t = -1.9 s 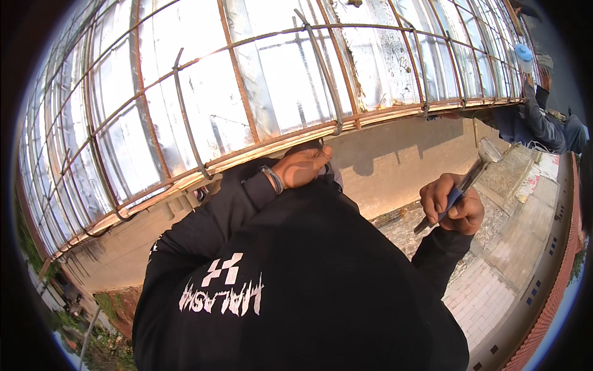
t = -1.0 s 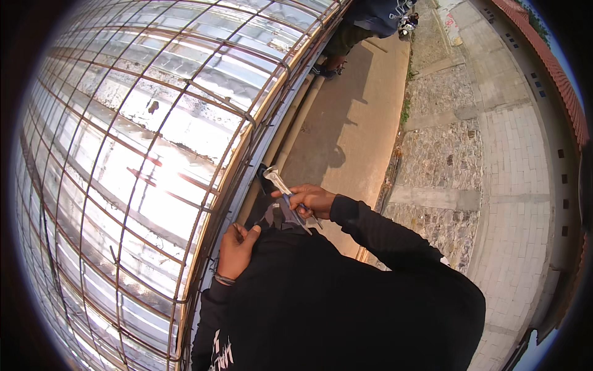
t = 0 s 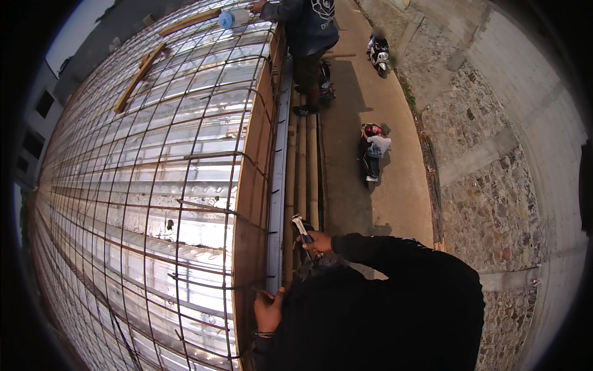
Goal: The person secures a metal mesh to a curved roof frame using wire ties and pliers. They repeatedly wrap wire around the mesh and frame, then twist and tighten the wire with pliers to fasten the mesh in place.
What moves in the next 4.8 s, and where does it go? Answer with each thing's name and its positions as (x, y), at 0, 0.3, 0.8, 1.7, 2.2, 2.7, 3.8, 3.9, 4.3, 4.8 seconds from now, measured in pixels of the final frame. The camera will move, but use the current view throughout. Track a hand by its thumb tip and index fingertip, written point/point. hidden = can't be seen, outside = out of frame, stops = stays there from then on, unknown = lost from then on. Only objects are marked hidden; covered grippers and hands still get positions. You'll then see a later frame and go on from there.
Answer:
blue-handled pincer pliers: (305, 235) (311, 227) (295, 240) (287, 244) (288, 270) (289, 272) (292, 274) (290, 269) (289, 263) (290, 257)
left hand: (282, 288)/(272, 300) (280, 288)/(271, 300) (282, 290)/(273, 299) (290, 288)/(276, 294) (293, 290)/(282, 291) (288, 287)/(288, 284) (265, 260)/(272, 269) (269, 259)/(275, 266) (278, 260)/(272, 258) (267, 244)/(286, 236)
right hand: (299, 244)/(298, 242) (304, 237)/(302, 231) (291, 243)/(286, 246) (301, 264)/(292, 248) (302, 282)/(288, 278) (306, 286)/(297, 281) (303, 279)/(305, 276) (315, 276)/(303, 260) (313, 256)/(292, 251) (309, 267)/(306, 263)

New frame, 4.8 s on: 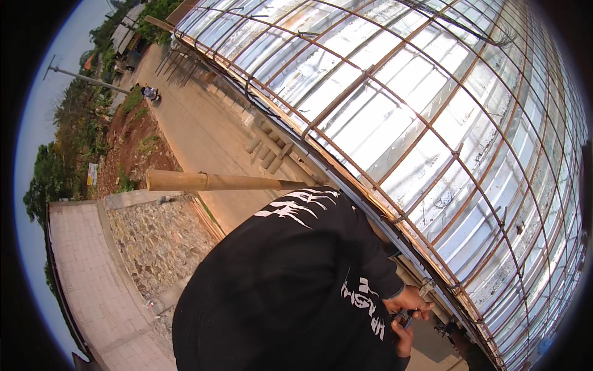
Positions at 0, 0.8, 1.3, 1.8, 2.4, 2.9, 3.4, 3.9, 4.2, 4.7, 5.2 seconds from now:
blue-handled pincer pliers: (411, 309) (419, 311) (412, 308) (409, 305) (403, 302) (412, 302) (415, 305) (402, 304) (404, 298) (400, 301) (396, 295)
thin piece of tie wire: hidden hidden hidden hidden (388, 298) hidden hidden hidden hidden (404, 296) (382, 293)
left hand: (437, 305)/(424, 319) (443, 309)/(427, 320) (436, 300)/(417, 310) (426, 309)/(413, 313) (406, 291)/(410, 284) (421, 298)/(419, 306) (420, 302)/(419, 307) (422, 299)/(410, 305) (406, 310)/(399, 307) (401, 300)/(397, 303) (394, 291)/(390, 298)
right hand: (392, 321)/(395, 314) (397, 327)/(407, 322) (390, 317)/(413, 309) (389, 322)/(392, 313) (372, 315)/(374, 317) (397, 313)/(414, 315) (399, 322)/(409, 319) (380, 310)/(383, 311) (383, 296)/(388, 297) (393, 308)/(380, 317) (369, 300)/(372, 306)

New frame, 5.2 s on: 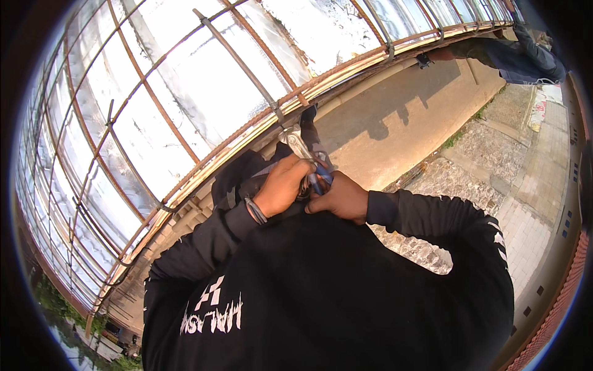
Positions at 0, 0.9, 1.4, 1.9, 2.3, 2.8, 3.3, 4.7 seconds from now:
blue-handled pincer pliers: (312, 165) (344, 176) (391, 74) outside outside stops
thin piece of tie wire: (307, 182) (333, 161) (251, 152) (252, 142) (252, 135) (253, 126) (304, 108) (353, 73)
left hand: (306, 167)/(320, 169) (331, 159)/(299, 167) (171, 240)/(206, 245) (108, 93)/(131, 110) (69, 140)/(89, 163) (176, 180)/(150, 209) (138, 74)/(133, 138) outside/(250, 71)
right hand: (307, 203)/(320, 197) (373, 184)/(368, 171) (403, 104)/(411, 90) outside (194, 71)/(170, 1) (440, 28)/(411, 100) (394, 137)/(405, 154) (412, 83)/(397, 130)

